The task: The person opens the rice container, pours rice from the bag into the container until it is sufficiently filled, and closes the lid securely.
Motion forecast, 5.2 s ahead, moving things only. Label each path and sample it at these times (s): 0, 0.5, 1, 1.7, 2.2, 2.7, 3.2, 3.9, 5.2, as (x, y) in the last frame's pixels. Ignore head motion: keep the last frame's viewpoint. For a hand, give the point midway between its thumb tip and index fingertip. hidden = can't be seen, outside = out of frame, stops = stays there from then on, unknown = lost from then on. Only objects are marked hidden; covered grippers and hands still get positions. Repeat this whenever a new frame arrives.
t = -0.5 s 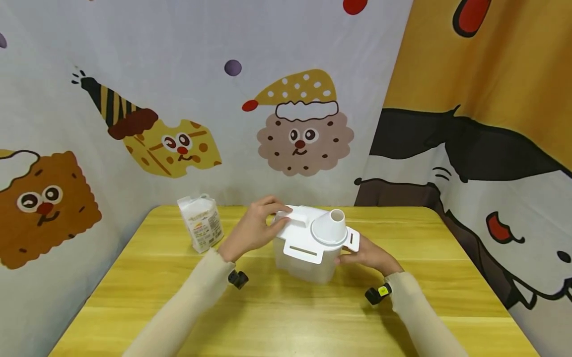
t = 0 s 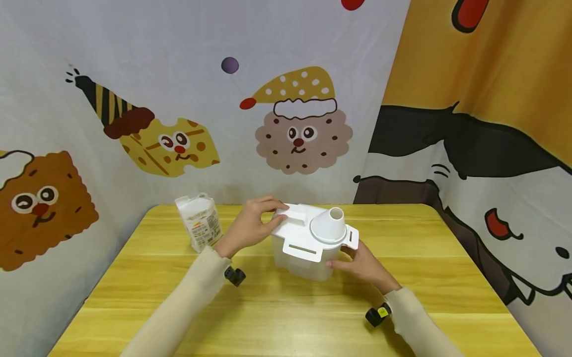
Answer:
left hand: (289, 215) (289, 218) (289, 224) (290, 224) (292, 227) (297, 233) (295, 236) (289, 247) (285, 245)
right hand: (330, 248) (331, 245) (333, 240) (331, 243) (332, 237) (331, 232) stops

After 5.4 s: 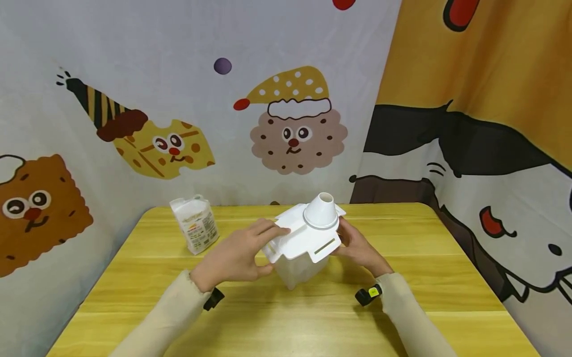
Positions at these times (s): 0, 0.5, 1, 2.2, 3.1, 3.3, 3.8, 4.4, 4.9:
white lid with spout: (308, 227) (308, 227) (308, 227) (307, 226) (285, 213) (278, 212) (255, 221) (237, 242) (234, 262)
clear plastic container: (299, 267) (299, 267) (299, 267) (299, 267) (303, 253) (304, 251) (304, 247) stops
left hand: (283, 250) (294, 237) (299, 228) (294, 230) (274, 217) (265, 218) (242, 227) (225, 248) (221, 266)

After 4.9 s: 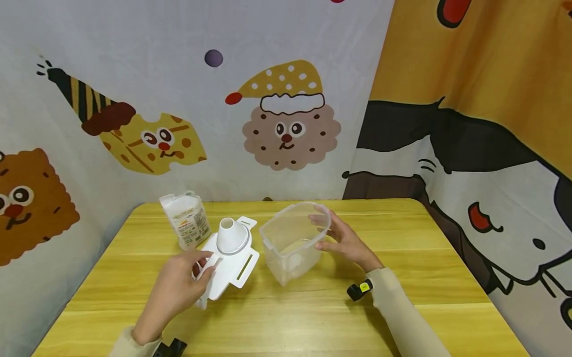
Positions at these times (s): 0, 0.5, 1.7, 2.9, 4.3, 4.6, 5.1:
white lid with spout: (226, 259) (228, 270) (225, 277) stops
left hand: (213, 264) (217, 275) (207, 262) (182, 227) (189, 227) stops

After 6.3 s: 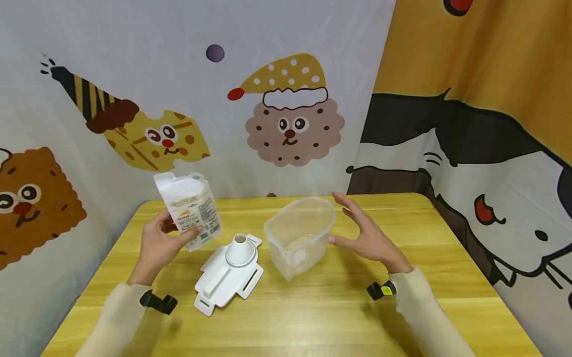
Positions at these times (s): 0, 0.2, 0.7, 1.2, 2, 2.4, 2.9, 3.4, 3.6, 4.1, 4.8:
white rice bag: (190, 210) (194, 209) (202, 209) (205, 209) (213, 215) (215, 217) (218, 224) (223, 223) (225, 222) (229, 223) (237, 224)
left hand: (195, 219) (197, 219) (205, 221) (206, 221) (210, 226) (212, 229) (212, 238) (216, 233) (219, 229) (216, 230) (221, 227)
right hand: (334, 217) (331, 216) (304, 220) (271, 225) (235, 224) (236, 223) (228, 232) (232, 230) (234, 229) (237, 229) (239, 230)

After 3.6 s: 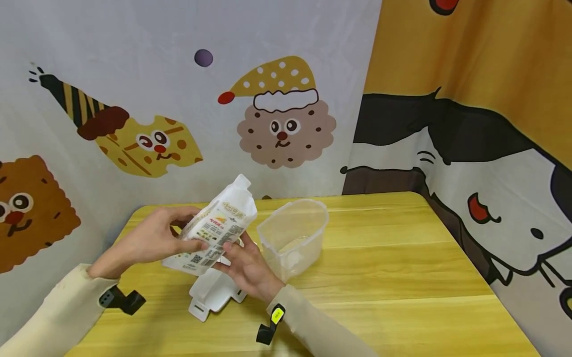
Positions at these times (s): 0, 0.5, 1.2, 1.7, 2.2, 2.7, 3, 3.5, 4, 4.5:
white rice bag: (216, 227) (219, 228) (227, 229) (232, 228) stops
left hand: (210, 234) (206, 236) (211, 232) (216, 229) (219, 226) (220, 223) stops

